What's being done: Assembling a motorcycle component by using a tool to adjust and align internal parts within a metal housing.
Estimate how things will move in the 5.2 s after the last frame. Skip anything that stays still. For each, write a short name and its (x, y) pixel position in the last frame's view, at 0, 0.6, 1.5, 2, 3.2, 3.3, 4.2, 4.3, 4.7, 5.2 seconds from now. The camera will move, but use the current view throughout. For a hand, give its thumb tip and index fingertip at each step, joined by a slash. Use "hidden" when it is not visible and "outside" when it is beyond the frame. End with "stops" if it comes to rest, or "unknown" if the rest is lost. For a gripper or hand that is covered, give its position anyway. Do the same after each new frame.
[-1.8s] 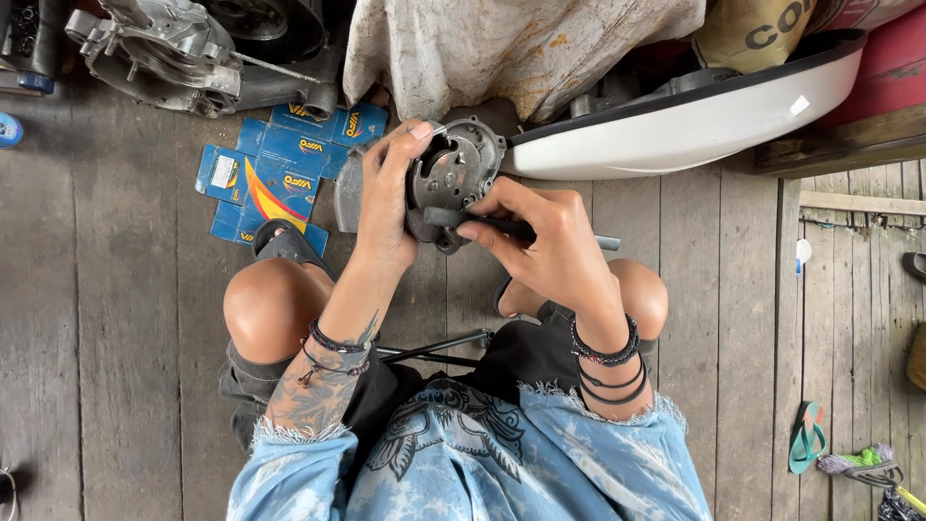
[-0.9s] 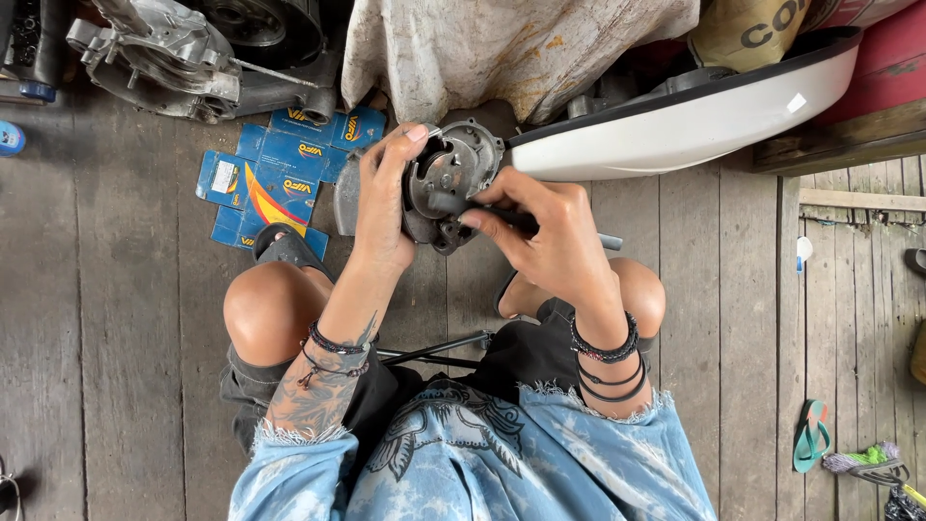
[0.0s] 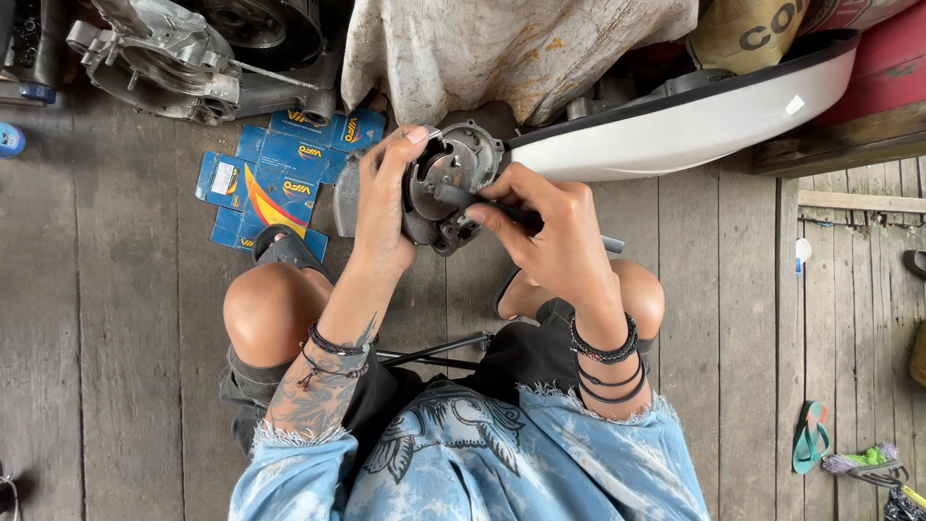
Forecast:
dark metal socket wrench: (522, 217) (509, 232) (509, 231) (517, 220) (498, 235) (499, 235) (511, 231) (511, 231) stops
right hand: (477, 207)/(487, 203) (457, 228)/(469, 221) (457, 229)/(469, 222) (471, 212)/(482, 205) (451, 236)/(459, 225) (449, 234)/(460, 224) (463, 228)/(474, 221) stops

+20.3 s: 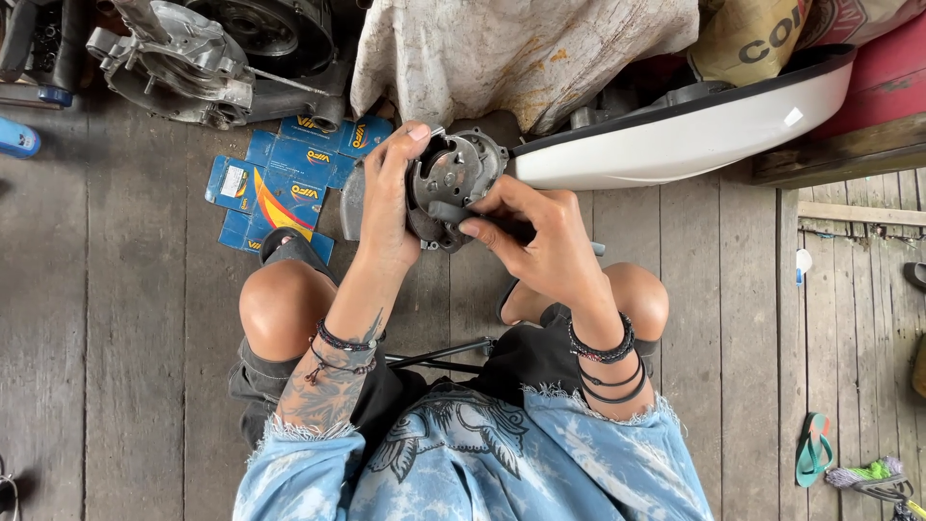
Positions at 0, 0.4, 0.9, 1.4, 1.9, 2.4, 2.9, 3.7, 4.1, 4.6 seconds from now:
right hand: (467, 222)/(479, 216) (475, 211)/(485, 207) (470, 218)/(480, 214) (480, 205)/(489, 202) (474, 214)/(483, 210) (467, 222)/(477, 216) (461, 224)/(474, 218) (467, 221)/(477, 215) (477, 208)/(487, 204) (477, 211)/(487, 205)

